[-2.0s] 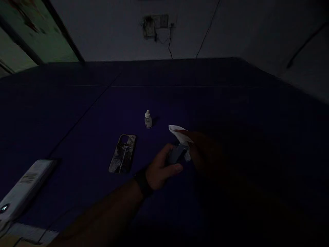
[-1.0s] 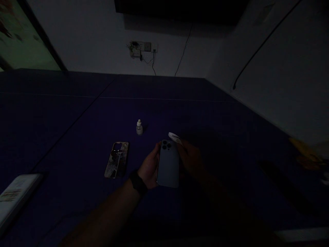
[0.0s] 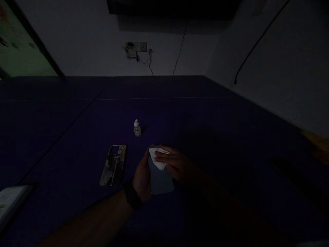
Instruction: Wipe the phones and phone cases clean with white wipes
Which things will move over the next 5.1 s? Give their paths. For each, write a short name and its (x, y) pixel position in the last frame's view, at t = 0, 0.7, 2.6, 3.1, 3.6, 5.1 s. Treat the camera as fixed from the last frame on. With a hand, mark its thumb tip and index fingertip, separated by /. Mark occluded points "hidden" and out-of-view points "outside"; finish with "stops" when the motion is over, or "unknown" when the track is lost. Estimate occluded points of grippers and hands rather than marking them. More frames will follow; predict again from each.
white wipe: (159, 158) (161, 157) (163, 157) (157, 152) (156, 154) (153, 153)

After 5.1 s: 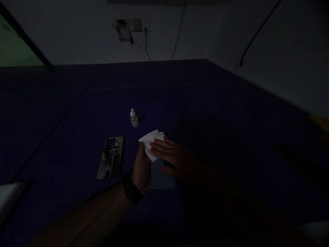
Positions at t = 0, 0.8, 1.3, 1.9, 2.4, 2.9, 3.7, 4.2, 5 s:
white wipe: (152, 144) (154, 141) (155, 147) (156, 139) (154, 151) (155, 151) (156, 151) stops
left hand: (144, 142)/(164, 139) (145, 141)/(163, 137) (145, 142)/(164, 138) (145, 141)/(163, 137) (143, 142)/(163, 139) (141, 142)/(157, 137) stops
right hand: (158, 169)/(149, 151) (160, 164)/(151, 148) (161, 164)/(151, 156) (160, 160)/(152, 146) (158, 182)/(149, 159) (157, 177)/(150, 159) (157, 175)/(151, 159) (160, 175)/(152, 164) (158, 175)/(152, 159)

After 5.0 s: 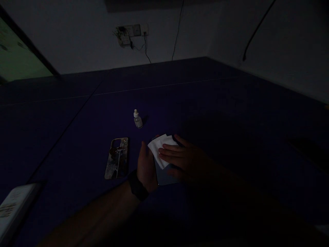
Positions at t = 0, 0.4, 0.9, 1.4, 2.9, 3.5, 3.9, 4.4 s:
white wipe: (162, 150) (162, 152) (163, 153) (161, 156) (165, 149) (164, 156) (163, 157) (161, 153)
right hand: (164, 174)/(156, 158) (164, 179)/(156, 161) (166, 181)/(156, 162) (164, 185)/(155, 164) (170, 167)/(161, 158) (170, 172)/(160, 164) (170, 174)/(159, 166) (169, 172)/(158, 162)

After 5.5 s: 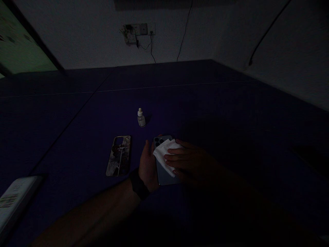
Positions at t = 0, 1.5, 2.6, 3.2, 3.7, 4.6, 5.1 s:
right hand: (174, 171)/(165, 163) (170, 173)/(161, 165) (170, 176)/(160, 170) (168, 174)/(158, 164) (170, 171)/(159, 162) (167, 179)/(157, 165) (168, 177)/(157, 164)

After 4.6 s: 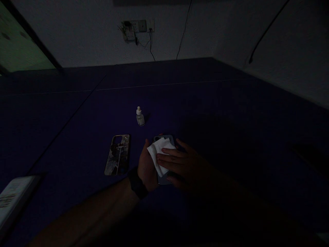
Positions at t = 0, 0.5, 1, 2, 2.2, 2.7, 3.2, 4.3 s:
right hand: (166, 178)/(156, 164) (167, 176)/(156, 162) (166, 181)/(155, 167) (166, 182)/(157, 169) (169, 168)/(160, 160) (170, 167)/(162, 163) (170, 169)/(161, 162) (172, 168)/(163, 167)

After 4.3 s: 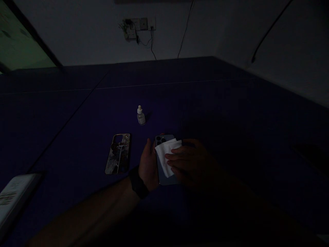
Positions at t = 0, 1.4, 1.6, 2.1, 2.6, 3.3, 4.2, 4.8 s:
right hand: (173, 168)/(164, 166) (173, 166)/(165, 165) (170, 171)/(160, 163) (170, 172)/(159, 164) (172, 168)/(160, 162) (171, 170)/(159, 161) (172, 167)/(161, 160) (173, 166)/(161, 160)

